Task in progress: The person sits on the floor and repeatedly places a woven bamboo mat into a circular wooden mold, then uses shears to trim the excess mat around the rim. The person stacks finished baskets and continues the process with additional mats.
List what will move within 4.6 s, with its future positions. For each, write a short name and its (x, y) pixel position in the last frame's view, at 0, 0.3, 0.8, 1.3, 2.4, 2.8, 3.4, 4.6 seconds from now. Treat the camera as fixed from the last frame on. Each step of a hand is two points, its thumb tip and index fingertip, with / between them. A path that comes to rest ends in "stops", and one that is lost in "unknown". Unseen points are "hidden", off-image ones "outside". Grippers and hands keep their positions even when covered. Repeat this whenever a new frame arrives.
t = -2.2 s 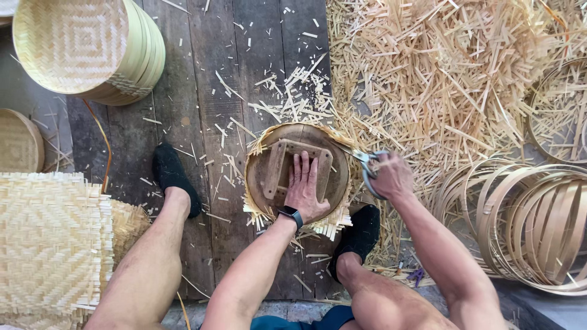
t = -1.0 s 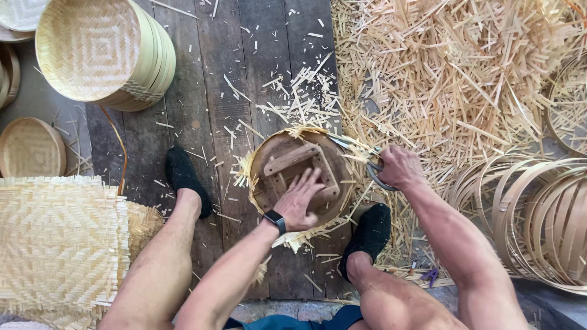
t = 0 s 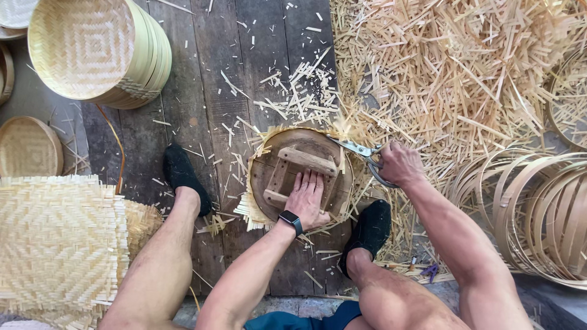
metal shears: (365, 152) (351, 145) (349, 144) (347, 149) (354, 154) (359, 152) (343, 147) (389, 134)
left hand: (327, 213)/(317, 171) (322, 220)/(321, 177) (299, 219)/(316, 184) (325, 187)/(293, 154) (325, 176)/(284, 161) (329, 191)/(296, 159) (326, 201)/(304, 161) (312, 212)/(312, 187)
right hand: (381, 160)/(388, 153) (366, 159)/(373, 138) (365, 152)/(366, 140) (367, 154)/(369, 144) (360, 167)/(373, 152) (371, 162)/(383, 158) (352, 154)/(367, 136) (396, 153)/(399, 151)

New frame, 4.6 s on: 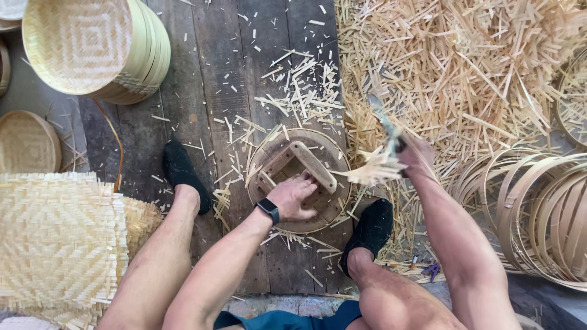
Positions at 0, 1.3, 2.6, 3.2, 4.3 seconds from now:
metal shears: (391, 131) (425, 128) (418, 127) stops
round wooden mold with legs: (298, 180) (309, 183) (304, 180) (313, 160) (381, 184)
shallow round woven basket: (298, 180) (312, 181) (302, 181) (312, 161) (305, 133)
left hand: (313, 211)/(313, 185) (336, 140)/(333, 137) (261, 180)/(255, 193) (298, 207)/(294, 206) (268, 147)/(265, 145)
right hand: (398, 151)/(401, 149) (402, 164)/(416, 154) (353, 192)/(356, 187) (361, 180)/(363, 177) (440, 173)/(391, 152)

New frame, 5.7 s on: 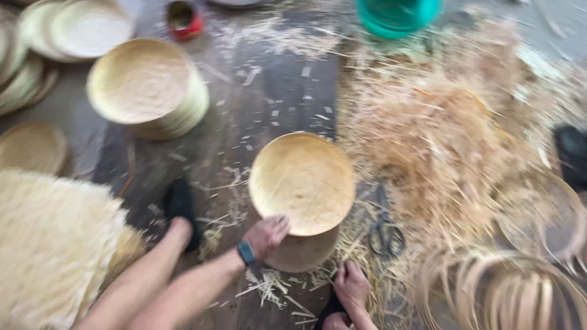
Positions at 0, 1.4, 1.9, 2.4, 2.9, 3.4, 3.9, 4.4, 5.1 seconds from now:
shallow round woven basket: (302, 183) (107, 96) stops
square woven bamboo mat: (50, 243) (50, 243) (50, 243) outside outside outside (147, 154) (288, 228) (298, 224)
left hand: (277, 240)/(288, 223) (127, 196)/(86, 162) (64, 267)/(65, 270) (78, 279)/(53, 275) (12, 278)/outside (28, 275)/(30, 274) (167, 228)/(173, 227) (246, 234)/(223, 225) (255, 237)/(252, 243)
right hand: (341, 263)/(344, 268) (337, 251)/(337, 250) (338, 251)/(339, 248) (337, 252)/(338, 250) (337, 254)/(337, 253) (335, 256)/(336, 254) (346, 244)/(340, 243) (329, 241)/(331, 238) (287, 258)/(289, 235)

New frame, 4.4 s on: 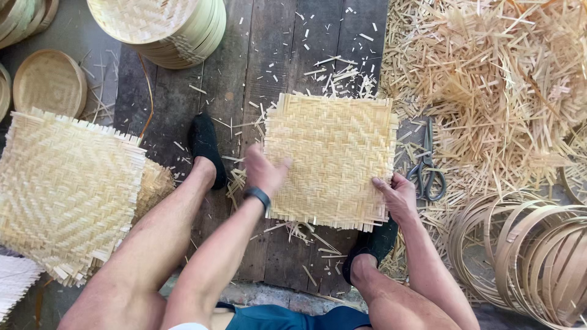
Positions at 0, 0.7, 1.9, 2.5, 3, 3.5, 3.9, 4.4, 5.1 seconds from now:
square woven bamboo mat: (330, 160) (344, 158) (323, 148) (332, 160) stops
thin bamboo hoop: hidden hidden outside (475, 148) (371, 155) (357, 138) (343, 158) (330, 158) (332, 157)
left hand: (284, 162)/(261, 150) (295, 168)/(291, 173) (282, 154)/(259, 141) (365, 137)/(383, 145) (279, 129)/(291, 144) (268, 127)/(276, 145) (264, 147)/(274, 160) (271, 156)/(267, 154) (280, 162)/(273, 158)
right hand: (374, 178)/(376, 174) (328, 192)/(332, 168) (524, 267)/(531, 266) (462, 263)/(455, 242) (448, 155)/(441, 133) (448, 165)/(437, 150) (427, 146)/(417, 161) (384, 168)/(390, 146) (385, 164)/(389, 157)

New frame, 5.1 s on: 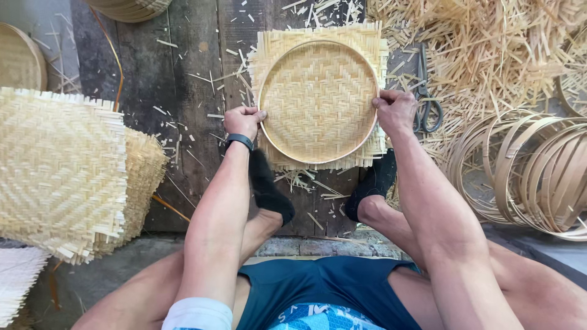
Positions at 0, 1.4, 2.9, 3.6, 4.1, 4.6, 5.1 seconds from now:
round wooden mold with legs: hidden hidden hidden hidden hidden (312, 108) (321, 117)
square woven bamboo mat: (318, 99) (333, 99) (315, 119) (314, 99) (316, 105) (314, 111) (320, 122)
thin bamboo hoop: (318, 102) (329, 112) (315, 120) (314, 103) (316, 107) (313, 109) (320, 119)
left hand: (264, 113)/(256, 110) (313, 48)/(316, 41) (258, 75)/(267, 107) (245, 79)/(237, 86) (243, 88)/(255, 91) (253, 94)/(258, 97) (305, 127)/(290, 100)
right hand: (377, 99)/(380, 92) (298, 144)/(295, 120) (263, 62)/(281, 63) (435, 118)/(445, 110) (386, 93)/(372, 101) (368, 94)/(368, 90) (333, 118)/(334, 84)

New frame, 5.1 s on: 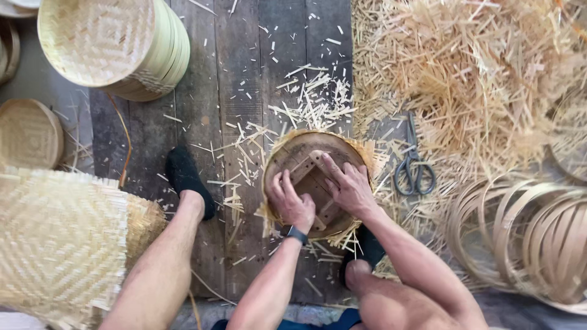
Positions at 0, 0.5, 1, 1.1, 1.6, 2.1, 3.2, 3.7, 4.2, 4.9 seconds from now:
metal shears: (413, 157) (406, 158) (385, 177) (378, 171) (379, 161) (382, 162) (356, 148) stops
round wooden mold with legs: (316, 183) (315, 187) (316, 171) (316, 170) (313, 174) (312, 178) (311, 182) (305, 184) (300, 185) (302, 181)
square woven bamboo mat: (316, 187) (316, 190) (318, 174) (318, 173) (314, 178) (312, 181) (308, 182) (303, 185) (297, 185) (299, 180)
thin bamboo hoop: (316, 184) (315, 188) (316, 172) (316, 171) (313, 175) (312, 179) (309, 182) (305, 185) (300, 185) (302, 181)
left hand: (303, 192)/(286, 169) (346, 173)/(305, 155) (346, 186)/(340, 153) (346, 186)/(340, 152) (336, 197)/(341, 160) (320, 212)/(345, 180) (334, 208)/(322, 170) (317, 221)/(322, 180) (304, 222)/(315, 184) (329, 201)/(320, 160)
right hand: (329, 183)/(326, 153) (402, 190)/(426, 175) (381, 188)/(395, 180) (381, 191)/(397, 183) (381, 173)/(398, 170) (391, 168)/(400, 162) (367, 159)/(380, 147) (368, 158)/(375, 152) (375, 156)/(373, 148) (363, 161)/(378, 150)

